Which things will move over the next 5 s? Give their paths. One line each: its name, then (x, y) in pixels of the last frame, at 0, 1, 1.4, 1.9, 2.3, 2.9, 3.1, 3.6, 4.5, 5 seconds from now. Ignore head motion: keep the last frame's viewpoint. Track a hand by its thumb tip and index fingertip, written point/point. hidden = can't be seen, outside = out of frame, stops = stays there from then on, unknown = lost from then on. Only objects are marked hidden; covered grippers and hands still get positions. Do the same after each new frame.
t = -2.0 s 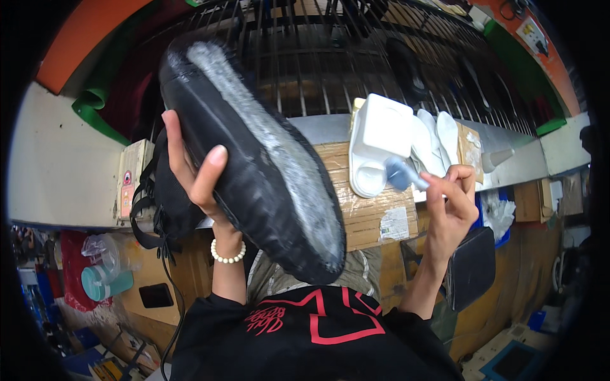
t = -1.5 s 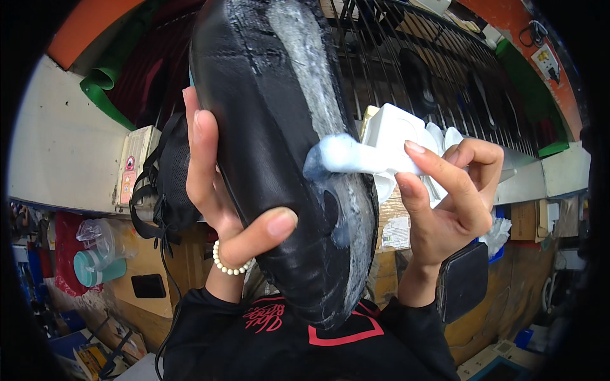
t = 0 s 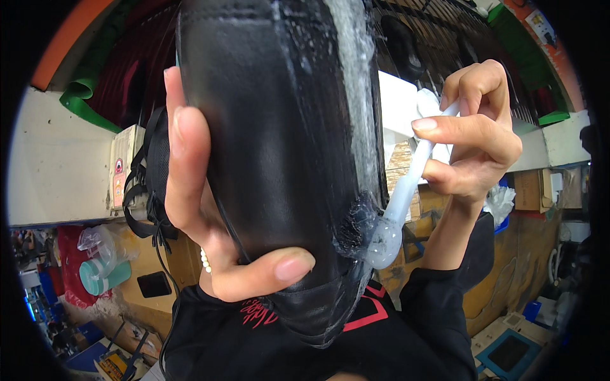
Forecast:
black leather shoe on teal last: (281, 157) (242, 162) (232, 149) (233, 163) (248, 171) (255, 182) (262, 182) (259, 179) (241, 176) (250, 176)
white glue toothbrush: (412, 181) (393, 190) (378, 165) (389, 154) (398, 196) (400, 217) (395, 196) (400, 217) (375, 190) (379, 192)
left hand: (300, 207)/(290, 219) (232, 139)/(183, 128) (228, 136)/(158, 131) (258, 165)/(210, 170) (260, 139)/(202, 145) (249, 129)/(175, 124) (286, 125)/(202, 121) (260, 127)/(175, 116) (240, 126)/(151, 107) (249, 124)/(171, 101)
right hand: (401, 181)/(416, 123) (380, 189)/(393, 148) (375, 183)/(398, 135) (382, 167)/(399, 117) (385, 209)/(398, 154) (388, 238)/(403, 172) (388, 220)/(407, 152) (385, 234)/(398, 176) (364, 210)/(388, 153) (368, 210)/(376, 156)

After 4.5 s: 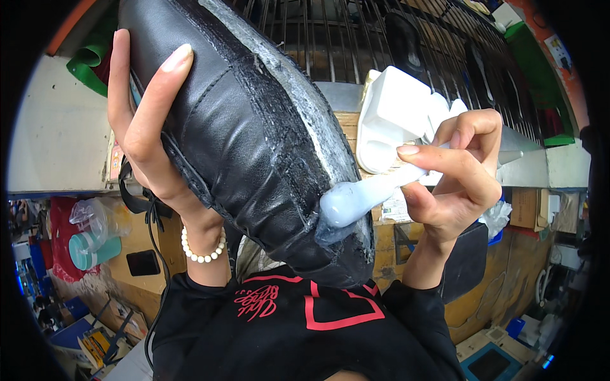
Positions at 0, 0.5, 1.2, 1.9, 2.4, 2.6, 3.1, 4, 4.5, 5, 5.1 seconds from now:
black leather shoe on teal last: (257, 148) (266, 150) (291, 157) (285, 153) (285, 157) (284, 156) (183, 177) (265, 142) (269, 153) (282, 164) (287, 168)
white glue toothbrush: (391, 181) (393, 183) (399, 188) (396, 181) (399, 199) (391, 188) (408, 163) (373, 196) (378, 163) (391, 192) (389, 193)
left hand: (262, 96)/(170, 62) (269, 97)/(193, 58) (292, 109)/(223, 57) (286, 102)/(224, 54) (288, 111)/(206, 51) (286, 119)/(209, 51) (217, 108)/(159, 70) (263, 124)/(190, 63) (268, 115)/(207, 60) (276, 126)/(232, 66) (279, 135)/(243, 74)
right hand: (379, 200)/(406, 145) (382, 201)/(393, 148) (389, 205)/(403, 155) (393, 191)/(400, 145) (386, 209)/(397, 159) (380, 200)/(394, 150) (414, 172)/(425, 164) (365, 211)/(381, 169) (363, 186)/(385, 134) (368, 208)/(382, 157) (367, 209)/(381, 157)

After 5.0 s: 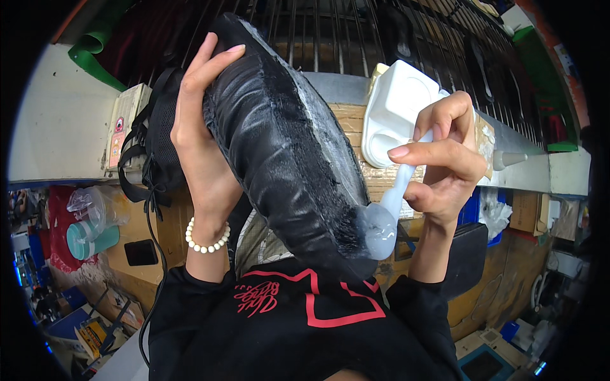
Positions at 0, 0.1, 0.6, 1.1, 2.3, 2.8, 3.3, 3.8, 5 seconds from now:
black leather shoe on teal last: (286, 152) (292, 158) (300, 185) (307, 215) (302, 227) (263, 181) (203, 153) (199, 154) (180, 157)
white glue toothbrush: (399, 186) (397, 187) (388, 193) (365, 183) (339, 175) (510, 96) (456, 93) (540, 174) (457, 97)
white sole-shaped felt piece: hidden hidden hidden hidden hidden (443, 125) (430, 126) (497, 186) hidden
left hand: (282, 113)/(238, 49) (284, 123)/(248, 58) (306, 170)/(287, 99) (309, 213)/(332, 159) (300, 206)/(345, 175) (171, 186)/(229, 135) (137, 143)/(218, 80) (145, 161)/(217, 76) (146, 167)/(196, 86)
right hand: (374, 202)/(391, 150) (374, 203)/(390, 150) (366, 214)/(375, 149) (349, 197)/(354, 138) (348, 190)/(340, 145) (493, 105)/(487, 104) (437, 99)/(447, 102) (517, 171)/(521, 173) (451, 106)/(453, 105)

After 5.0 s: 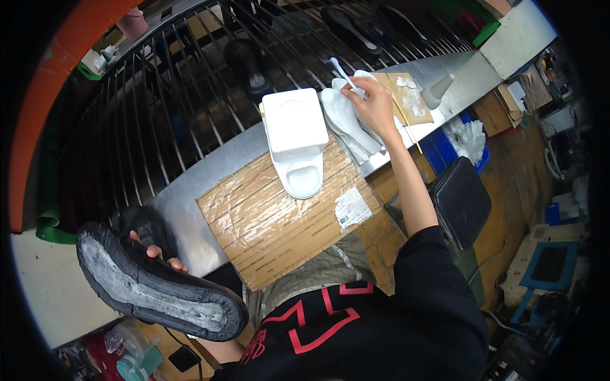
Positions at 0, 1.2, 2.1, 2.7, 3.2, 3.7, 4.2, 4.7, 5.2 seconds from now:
black leather shoe on teal last: (154, 286) (177, 209) (201, 224) (191, 231) (185, 232) (184, 231) (196, 235) (193, 259) (194, 255)
white glue toothbrush: (347, 78) (141, 181) (130, 125) (159, 190) (223, 219) (238, 227) (203, 198) (328, 173) (340, 179)
white sole-shaped felt piece: (343, 116) (180, 268) (161, 237) (158, 234) (160, 220) (155, 228) (164, 231) (167, 235) (165, 239)
left hand: (137, 304)/(133, 229) (139, 234)/(171, 183) (149, 251)/(173, 202) (142, 254)/(169, 202) (136, 257)/(160, 205) (136, 261)/(159, 209) (151, 252)/(170, 210) (163, 242)/(195, 203) (167, 244)/(193, 199)
right hand: (346, 91)/(349, 87) (146, 250)/(137, 234) (132, 219)/(116, 151) (191, 270)/(150, 203) (215, 273)/(213, 259) (224, 281)/(224, 274) (224, 283)/(210, 229) (342, 177)/(337, 166) (350, 180)/(352, 178)

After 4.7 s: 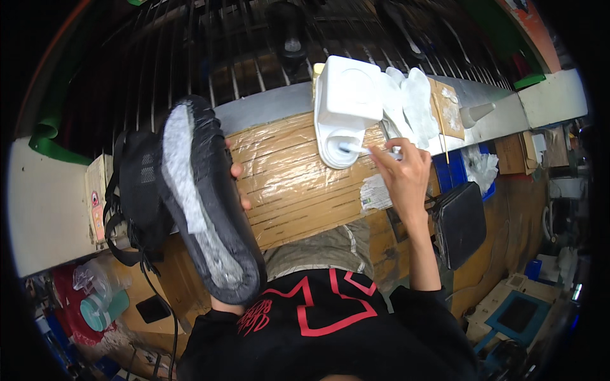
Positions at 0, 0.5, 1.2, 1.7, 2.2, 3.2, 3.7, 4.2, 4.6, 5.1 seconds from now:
black leather shoe on teal last: (208, 200) (209, 196) (243, 174) (246, 173) (271, 176) (244, 177) (202, 128) (176, 53) (164, 59) (164, 59)
black leather shoe on teal last: (289, 31) (289, 31) (289, 31) (289, 31) (289, 31) (289, 31) (289, 31) (289, 31) (289, 31) (256, 48)
white glue toothbrush: (367, 150) (374, 161) (291, 196) (313, 146) (319, 76) (297, 113) (417, 57) (436, 79) (432, 87) (449, 113)
white sole-shaped felt piece: (181, 167) (179, 170) (250, 163) (255, 168) (287, 184) (257, 169) (189, 102) (173, 43) (161, 47) (161, 47)
left hand: (178, 173)/(228, 138) (181, 176)/(226, 134) (212, 175)/(248, 154) (209, 179)/(246, 158) (211, 180)/(250, 159) (201, 174)/(242, 150) (181, 119)/(205, 102) (165, 84)/(181, 73) (253, 26)/(233, 20) (244, 40)/(248, 45)
right hand: (379, 159)/(378, 146) (384, 164)/(385, 163) (315, 169)/(298, 156) (332, 140)/(323, 111) (333, 109)/(336, 72) (320, 131)/(316, 102) (416, 75)/(417, 62) (431, 95)/(433, 85) (428, 101)/(424, 93) (456, 123)/(443, 125)

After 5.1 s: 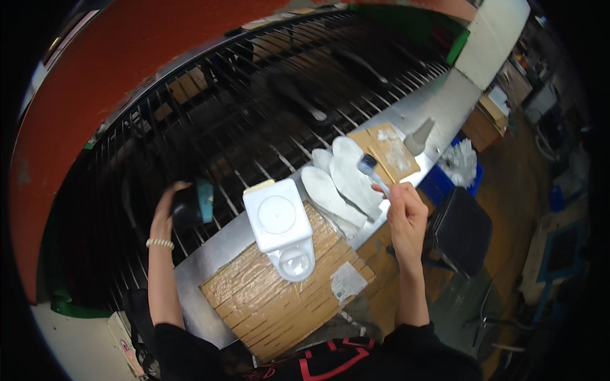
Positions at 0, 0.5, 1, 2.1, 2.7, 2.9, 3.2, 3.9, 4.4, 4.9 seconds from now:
black leather shoe on teal last: (189, 205) (147, 337) (147, 362) (186, 346) (205, 320) (204, 324) (209, 325) (227, 323) (224, 321) (225, 344)
white glue toothbrush: (379, 181) (328, 247) (322, 253) (275, 324) (221, 334) (213, 329) (207, 318) (214, 311) (251, 347) (275, 345)
left hand: (183, 183)/(190, 183) (137, 332)/(124, 288) (139, 352)/(133, 306) outside/(195, 324) outside/(229, 347) outside/(221, 357) outside/(227, 350) outside/(234, 350) outside/(222, 342) outside/(234, 363)
right hand: (390, 188)/(379, 195) (345, 249)/(342, 239) (332, 256)/(330, 249) (281, 331)/(270, 318) (229, 342)/(214, 324) (225, 341)/(213, 316) (226, 330)/(211, 314) (221, 324)/(205, 297) (251, 352)/(227, 323) (277, 335)/(248, 324)

